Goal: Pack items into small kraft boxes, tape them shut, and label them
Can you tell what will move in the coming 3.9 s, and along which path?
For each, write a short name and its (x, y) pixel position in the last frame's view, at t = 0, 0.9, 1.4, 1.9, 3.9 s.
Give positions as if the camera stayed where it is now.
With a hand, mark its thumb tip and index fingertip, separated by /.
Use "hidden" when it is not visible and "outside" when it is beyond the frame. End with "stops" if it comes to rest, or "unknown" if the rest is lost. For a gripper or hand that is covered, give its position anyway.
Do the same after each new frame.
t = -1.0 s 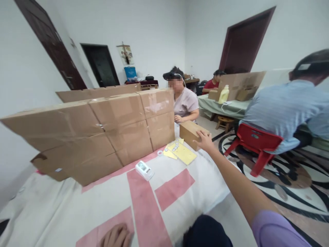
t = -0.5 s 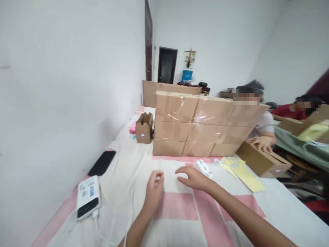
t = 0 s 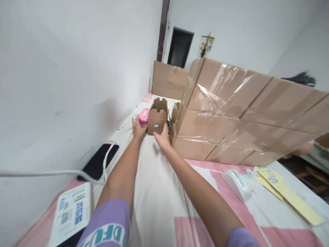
small kraft box: (155, 121) (138, 119) (232, 218) outside outside
pink wet wipes pack: (143, 117) (148, 149) outside (200, 243) hidden

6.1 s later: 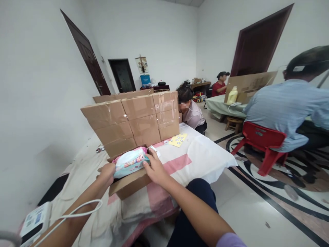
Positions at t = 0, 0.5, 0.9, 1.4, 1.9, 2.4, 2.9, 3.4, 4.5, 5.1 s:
small kraft box: (133, 178) (129, 174) (130, 173) (131, 172) (132, 175) (132, 175) (131, 172) stops
pink wet wipes pack: (130, 162) (135, 168) (132, 167) (132, 167) hidden hidden hidden hidden hidden hidden
right hand: (143, 162)/(142, 154) (145, 165)/(142, 158) (144, 161)/(141, 159) (143, 166)/(141, 159) (148, 163)/(148, 148) (144, 164)/(140, 163) (156, 147)/(155, 150) (154, 150)/(155, 151) (157, 154)/(158, 154) (155, 151)/(156, 156)

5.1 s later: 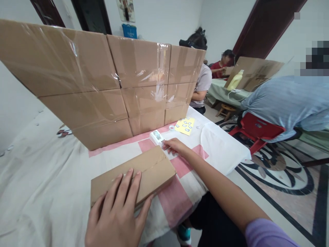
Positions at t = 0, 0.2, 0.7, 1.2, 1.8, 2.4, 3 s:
small kraft box: (134, 179) (134, 179) (134, 179) (134, 179) (146, 187) (138, 187) (141, 182)
strip of clear tape: hidden hidden (165, 149) (171, 148) (158, 178) (145, 162) (140, 157)
left hand: (146, 195)/(137, 171) (147, 194)/(137, 170) (145, 194)/(139, 170) (146, 189)/(140, 170) (143, 200)/(146, 197) (148, 166)/(141, 172) (144, 162)/(139, 156)
right hand: (162, 141)/(164, 147) (163, 145)/(163, 147) (162, 148)/(164, 150) (172, 141)/(171, 146) (167, 166)/(160, 145) (155, 169)/(143, 166) (155, 168)/(144, 166)

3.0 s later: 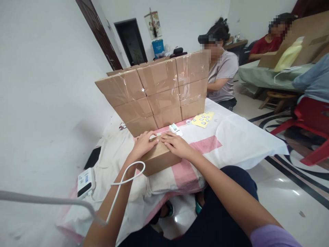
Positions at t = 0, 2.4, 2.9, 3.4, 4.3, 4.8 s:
small kraft box: (159, 154) (225, 102) stops
small kraft box: hidden hidden hidden hidden (104, 107) (59, 128)
white and brown snack pouch: (122, 126) (122, 126) (122, 126) (120, 124) (117, 123) (109, 124)
left hand: (159, 140)/(157, 137) (160, 166)/(161, 163) (97, 138)/(92, 136) (128, 123)/(125, 121) (120, 123)/(116, 122) unknown
right hand: (165, 143)/(159, 141) (189, 137)/(187, 130) (119, 140)/(115, 135) unknown

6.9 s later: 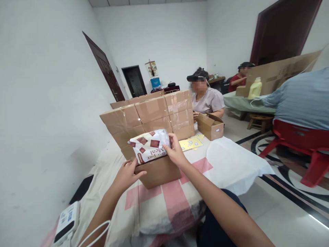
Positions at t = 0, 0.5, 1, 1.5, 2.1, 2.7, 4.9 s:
small kraft box: (158, 172) (157, 171) (156, 171) (154, 172) (150, 168) (154, 168) (145, 172)
white and brown snack pouch: (151, 146) (149, 152) (147, 157) (145, 159) (144, 169) hidden hidden
left hand: (146, 171)/(143, 162) (142, 170)/(136, 174) (141, 174)/(135, 178) (138, 177)/(139, 172) (136, 178)/(134, 180) (140, 169)/(143, 165) (143, 181)/(144, 167)
right hand: (164, 145)/(166, 137) (162, 153)/(159, 149) (161, 154)/(159, 155) (152, 155)/(160, 159) (162, 154)/(170, 159) (164, 157)/(163, 153) (169, 150)/(169, 152)

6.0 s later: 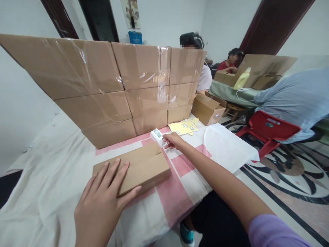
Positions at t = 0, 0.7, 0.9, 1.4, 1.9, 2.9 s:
right hand: (161, 137)/(164, 140) (162, 139)/(164, 140) (164, 138)/(164, 140) (166, 139)/(166, 142) (168, 141)/(169, 143) (169, 144)/(170, 147)

